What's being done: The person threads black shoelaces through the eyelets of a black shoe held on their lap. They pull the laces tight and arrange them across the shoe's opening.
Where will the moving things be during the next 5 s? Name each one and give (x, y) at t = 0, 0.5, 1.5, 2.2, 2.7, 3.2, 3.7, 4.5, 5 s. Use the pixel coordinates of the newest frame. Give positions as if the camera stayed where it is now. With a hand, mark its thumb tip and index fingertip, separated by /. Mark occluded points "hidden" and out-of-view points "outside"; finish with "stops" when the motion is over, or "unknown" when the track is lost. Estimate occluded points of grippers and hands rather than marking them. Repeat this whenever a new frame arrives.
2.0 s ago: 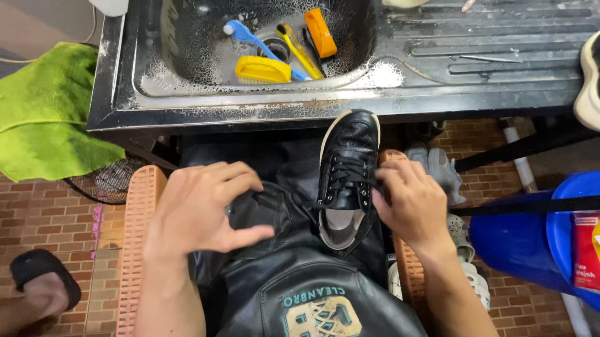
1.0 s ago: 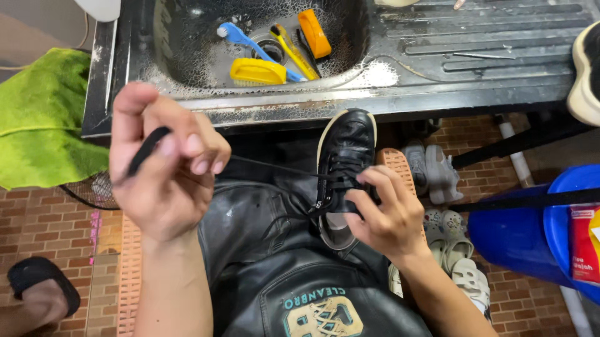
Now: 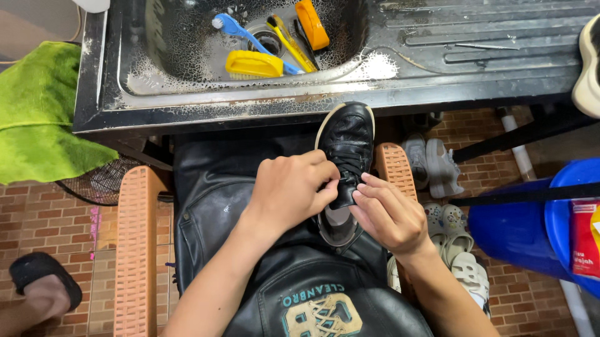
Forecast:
black shoelace: (349, 168) (349, 167) (350, 171) (348, 178) (380, 184) (354, 182) (347, 176) stops
left hand: (337, 180)/(329, 183) (330, 171)/(334, 181) (340, 212)/(350, 190) (332, 211)/(333, 215) (327, 194)/(321, 219) (354, 214)/(346, 198) (354, 196)/(354, 192) (353, 188)/(348, 195) (352, 189)/(347, 191)
right hand: (353, 199)/(356, 199) (357, 195)/(360, 199) (358, 196)/(366, 189) (403, 204)/(390, 194) (587, 191)/(588, 190) (410, 192)/(413, 166) (377, 187)/(368, 191) (369, 196)/(365, 185) (372, 196)/(369, 180)

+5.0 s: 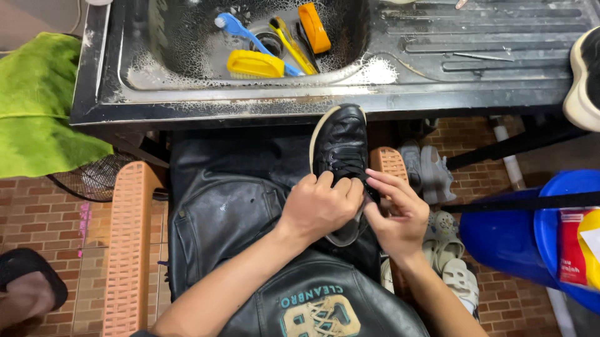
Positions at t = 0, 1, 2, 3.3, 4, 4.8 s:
black shoelace: (347, 170) (352, 189) (329, 184) (355, 174) (350, 176) (352, 183)
left hand: (350, 187)/(345, 190) outside (315, 336)/(306, 336) (361, 199)/(360, 198) (357, 198)/(357, 198) (353, 222)/(338, 224)
right hand: (369, 195)/(367, 179) (369, 193)/(386, 175) (327, 217)/(320, 224) (381, 199)/(378, 193) (368, 198)/(373, 193) (365, 204)/(370, 191)

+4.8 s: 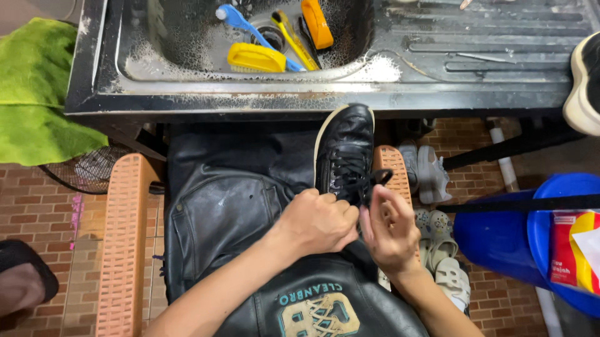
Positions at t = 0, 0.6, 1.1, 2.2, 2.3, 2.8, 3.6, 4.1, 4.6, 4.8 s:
black shoelace: (354, 181) (348, 183) (338, 195) (341, 178) stops
left hand: (354, 221)/(339, 222) (324, 234)/(308, 233) (273, 305)/(259, 302) (330, 196)/(331, 183) (329, 192)/(328, 180) (326, 187)/(315, 174) (324, 187)/(314, 179) (327, 190)/(342, 180) (330, 194)/(331, 192) (317, 191)/(333, 168)
right hand: (367, 203)/(373, 189) (359, 206)/(364, 195) (365, 198)/(363, 199) (338, 194)/(343, 195) (339, 193)/(344, 192) (337, 191)/(341, 195) (334, 191)/(340, 194) (334, 197)/(345, 199) stops

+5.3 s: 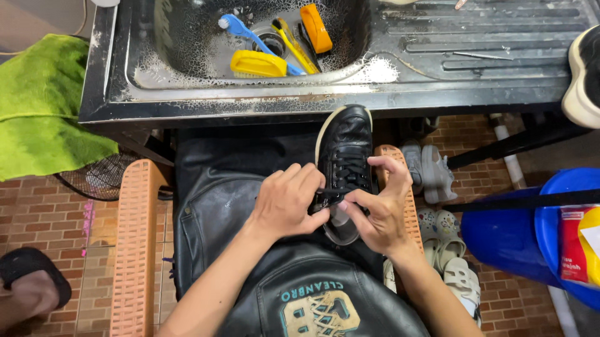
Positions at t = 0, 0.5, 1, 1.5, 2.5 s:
black leather sneaker: (344, 172) (336, 175) (333, 172) (324, 175) (326, 173)
black shoelace: (343, 182) (337, 185) (336, 179) (330, 174) (328, 181)
left hand: (333, 208)/(318, 189) (316, 208)/(305, 182) (342, 216)/(339, 187) (343, 207)/(338, 215) (321, 190)/(309, 181)
right hand: (340, 203)/(350, 205) (424, 289)/(425, 292) (349, 228)/(363, 214) (353, 218)/(354, 187) (348, 194)/(347, 184)

